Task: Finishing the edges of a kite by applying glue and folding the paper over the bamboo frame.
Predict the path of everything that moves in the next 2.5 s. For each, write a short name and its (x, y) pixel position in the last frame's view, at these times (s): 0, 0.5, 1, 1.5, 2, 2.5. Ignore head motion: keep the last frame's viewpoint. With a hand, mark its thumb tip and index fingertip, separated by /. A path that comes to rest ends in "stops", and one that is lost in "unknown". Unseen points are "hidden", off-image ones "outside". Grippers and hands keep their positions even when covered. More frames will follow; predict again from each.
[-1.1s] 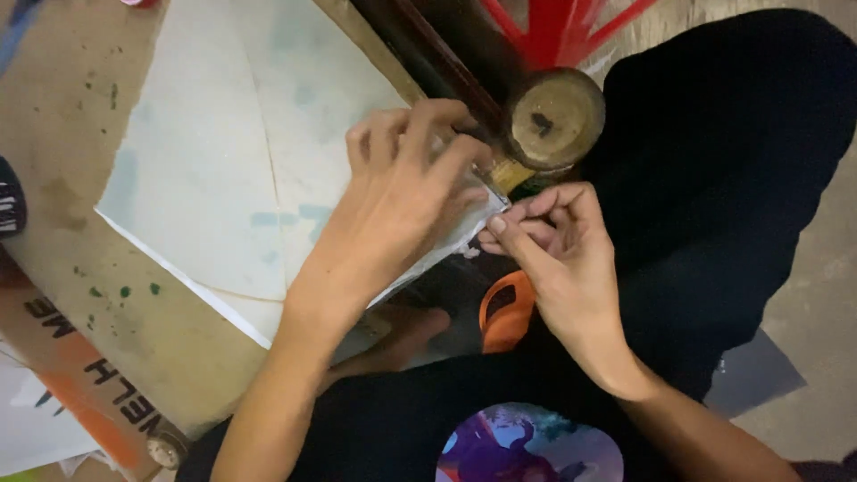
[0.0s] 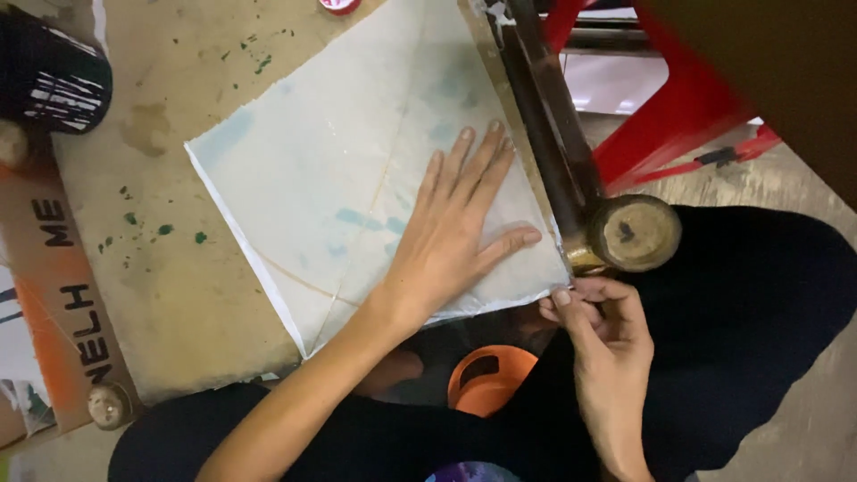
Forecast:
white paper kite with bamboo frame: (378, 187) (384, 190) (389, 200) (389, 199) (386, 200) (375, 208)
left hand: (537, 238)/(512, 144) (408, 129)/(393, 119) (401, 124)/(390, 124) (407, 117)/(400, 119) (402, 116)/(397, 119) (388, 105)/(372, 95)
right hand: (563, 296)/(577, 288) (565, 299)/(580, 292) (447, 132)/(439, 117) (436, 89)/(420, 86) (443, 94)/(424, 82) (443, 65)/(417, 52)

